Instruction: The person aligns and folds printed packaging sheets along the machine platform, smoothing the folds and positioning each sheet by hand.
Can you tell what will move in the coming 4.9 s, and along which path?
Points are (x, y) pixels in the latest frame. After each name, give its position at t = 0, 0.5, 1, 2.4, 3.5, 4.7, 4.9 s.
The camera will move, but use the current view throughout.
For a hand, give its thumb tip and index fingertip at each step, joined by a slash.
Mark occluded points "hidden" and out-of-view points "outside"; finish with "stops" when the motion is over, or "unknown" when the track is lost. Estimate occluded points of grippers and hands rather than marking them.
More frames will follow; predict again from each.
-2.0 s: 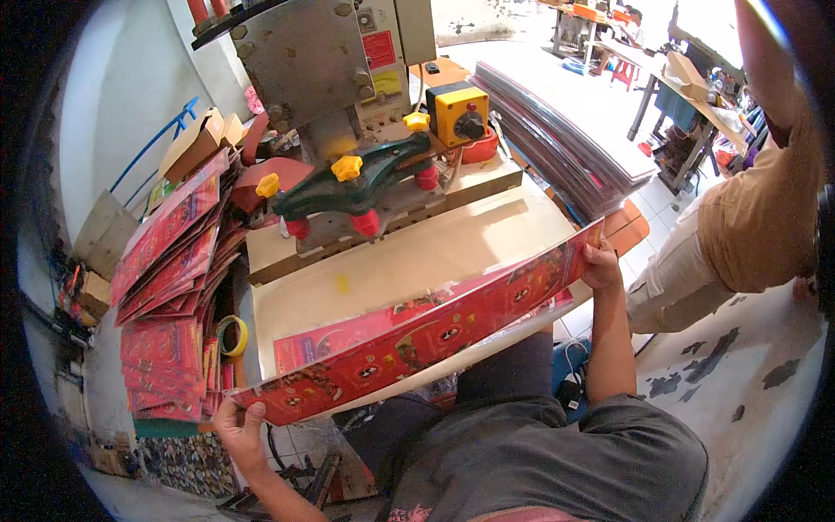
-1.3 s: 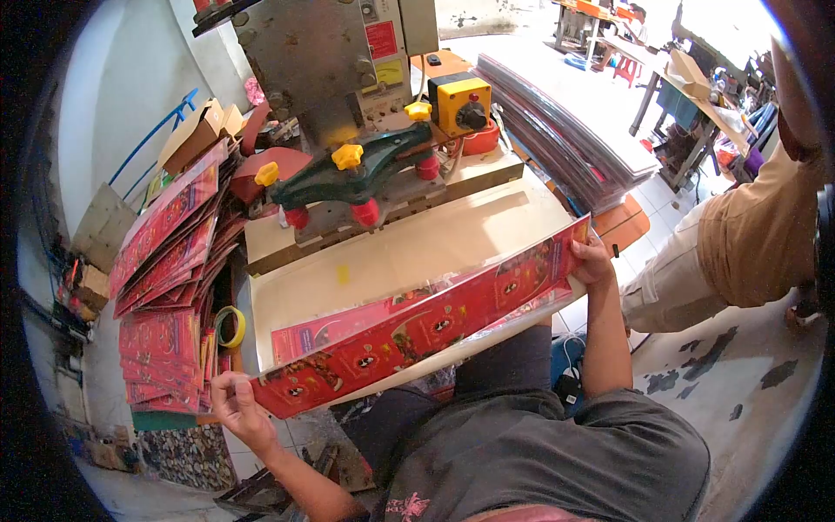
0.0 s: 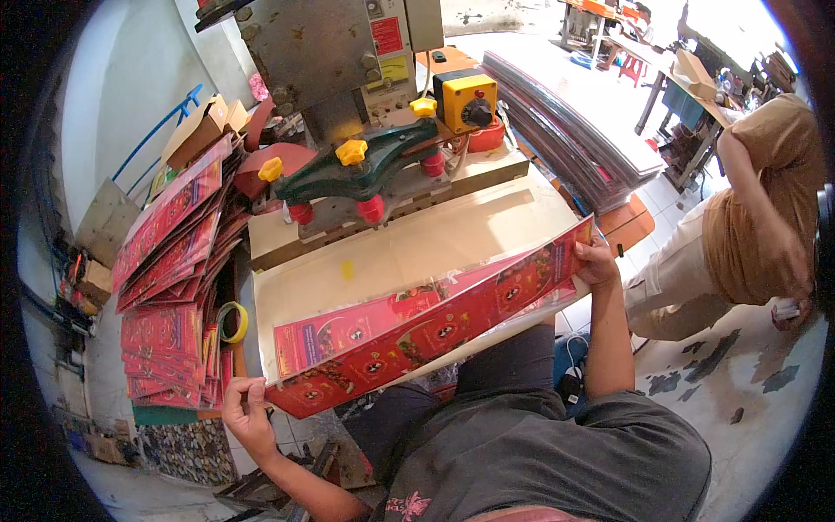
red printed packaging sheet in clear plastic: (437, 329) (438, 328) (438, 330) (437, 334) (441, 347) stops
left hand: (258, 381)/(260, 386) (264, 381)/(258, 382) (265, 386)/(264, 388) (252, 389)/(258, 397) (216, 406)/(228, 418) (199, 398)/(217, 415) (186, 418)/(206, 431)

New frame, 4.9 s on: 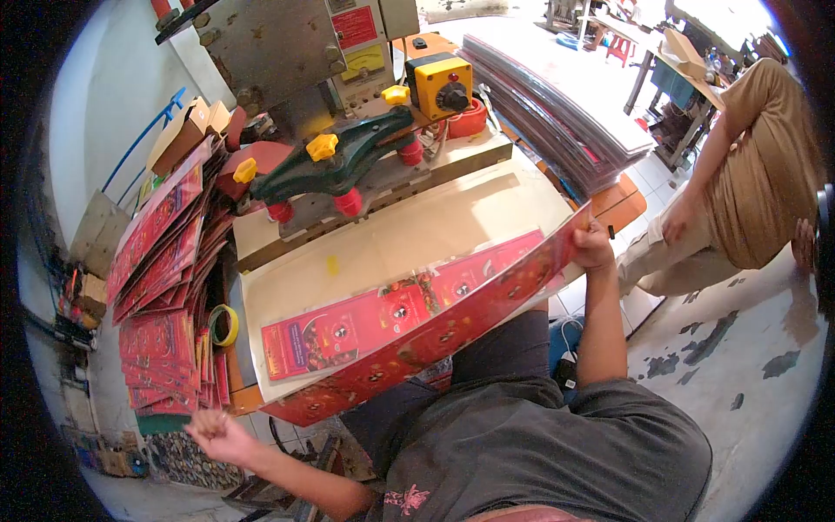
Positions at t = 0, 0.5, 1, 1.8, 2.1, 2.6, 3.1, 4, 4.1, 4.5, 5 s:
red printed packaging sheet in clear plastic: (431, 341) (423, 338) (429, 344) (424, 333) (423, 329) (404, 293) (399, 287) (399, 292) (400, 291) (405, 289) (410, 287)
left hand: (184, 425)/(204, 436) (185, 481)/(197, 474) (186, 472)/(195, 469) (198, 461)/(186, 457) (216, 442)/(215, 420) (253, 380)/(261, 377) (256, 370)/(270, 381) (256, 368)/(270, 379) stops
right hand: (569, 236)/(557, 203) (582, 230)/(561, 202) (578, 232)/(559, 201) (582, 227)/(561, 199) (579, 227)/(558, 198) (575, 216)/(558, 196) (562, 218)/(547, 202) (563, 213)/(545, 201) (568, 209)/(547, 201) stops

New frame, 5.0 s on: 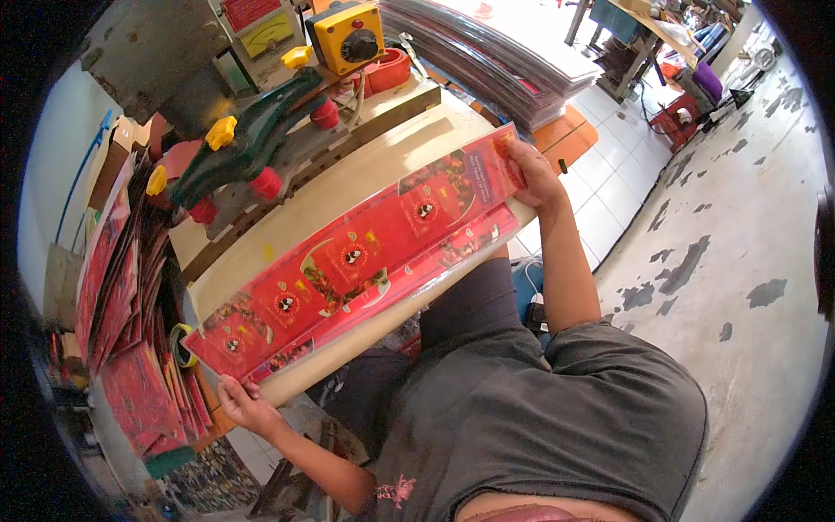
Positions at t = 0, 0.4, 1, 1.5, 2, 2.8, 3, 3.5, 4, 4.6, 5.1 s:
right hand: (512, 141)/(485, 140) (526, 127)/(488, 136) (509, 140)/(485, 138) stops

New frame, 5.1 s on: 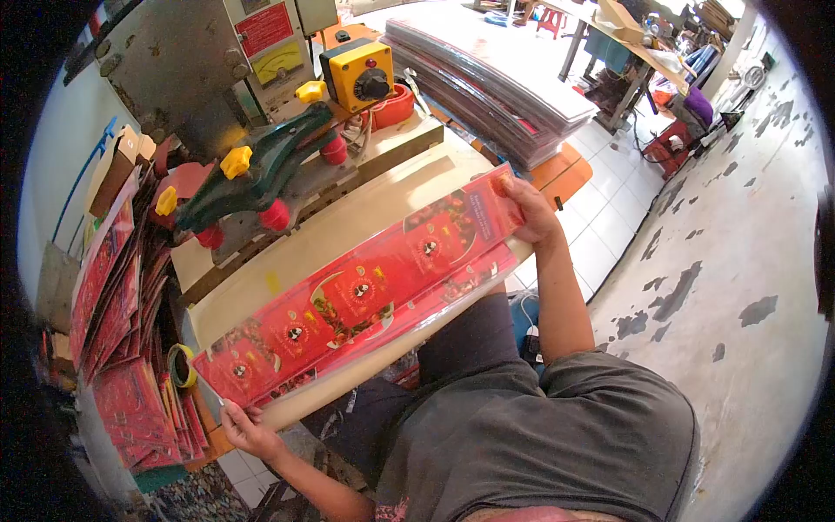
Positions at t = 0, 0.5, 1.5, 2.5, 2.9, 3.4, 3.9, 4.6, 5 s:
red printed packaging sheet in clear plastic: (352, 298) (353, 299) (473, 70) (209, 407) (67, 292) (93, 271) (117, 249) stops
red printed packaging sheet in clear plastic: (377, 334) (377, 334) (377, 334) (377, 334) (377, 334) (377, 334) (377, 334) (365, 312) (371, 308)
left hand: (224, 405)/(243, 409) (221, 406)/(241, 411) (231, 406)/(250, 408) (204, 436)/(184, 414) (52, 324)/(54, 307) (101, 276)/(90, 277) (171, 367)/(164, 350) (234, 387)/(224, 383) (229, 390)/(224, 386)
right hand: (509, 179)/(486, 178) (508, 178)/(484, 178) (625, 192)/(611, 177) (387, 352)/(359, 334) (416, 337)/(394, 330) (422, 328)/(401, 321) (505, 205)/(499, 208) (494, 218)/(499, 222) (501, 219)/(501, 218)

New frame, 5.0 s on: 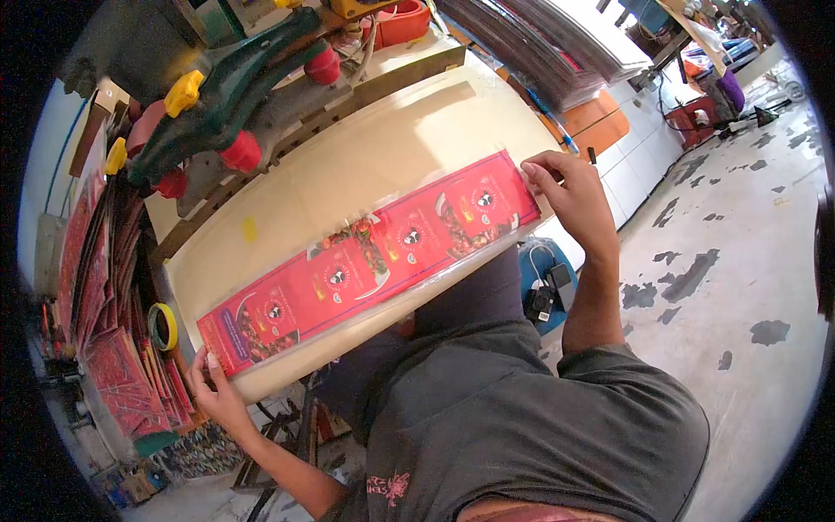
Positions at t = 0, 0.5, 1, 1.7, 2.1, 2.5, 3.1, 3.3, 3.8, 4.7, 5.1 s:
red printed packaging sheet in clear plastic: (363, 262) (362, 262) (353, 267) (361, 262) (357, 263) (359, 263) (363, 258) (361, 258) (353, 259) (340, 249) (337, 230)
left hand: (208, 357)/(203, 351) (211, 358)/(202, 350) (209, 363)/(202, 354) (201, 368)/(205, 358) (205, 368)/(208, 358) (209, 368)/(208, 357) (210, 367)/(209, 357) (209, 366)/(208, 356) (209, 364)/(206, 359) (182, 366)/(185, 364) (180, 335)/(185, 342)
right hand: (531, 167)/(530, 165) (528, 169)/(536, 174) (526, 174)/(543, 184) (531, 174)/(536, 175) (520, 172)/(525, 169) (525, 166)/(526, 166) (539, 153)/(521, 142) (540, 153)/(519, 145) (552, 152)/(526, 135) (538, 141)/(525, 129) (520, 132)/(511, 129)

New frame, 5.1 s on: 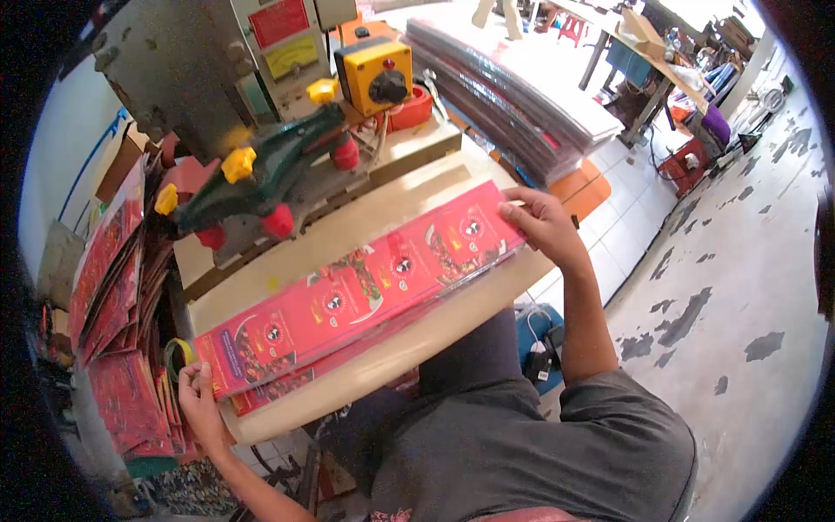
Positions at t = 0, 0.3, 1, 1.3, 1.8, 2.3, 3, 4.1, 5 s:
red printed packaging sheet in clear plastic: (352, 292) (343, 275) (331, 251) (328, 252) (310, 266) (306, 266) (319, 262) stops
left hand: (202, 366)/(204, 374) (208, 350)/(207, 349) (208, 327)/(205, 320) (205, 329)/(202, 324) (203, 331)/(200, 326) (203, 328)/(199, 323) (204, 329)/(202, 323) stops
right hand: (504, 208)/(497, 206) (480, 197)/(483, 183) (457, 183)/(455, 173) (454, 184)/(450, 176) (450, 184)/(448, 175) (448, 185)/(448, 176) (454, 184)/(451, 173) (454, 184)/(451, 173) (455, 187)/(456, 178)

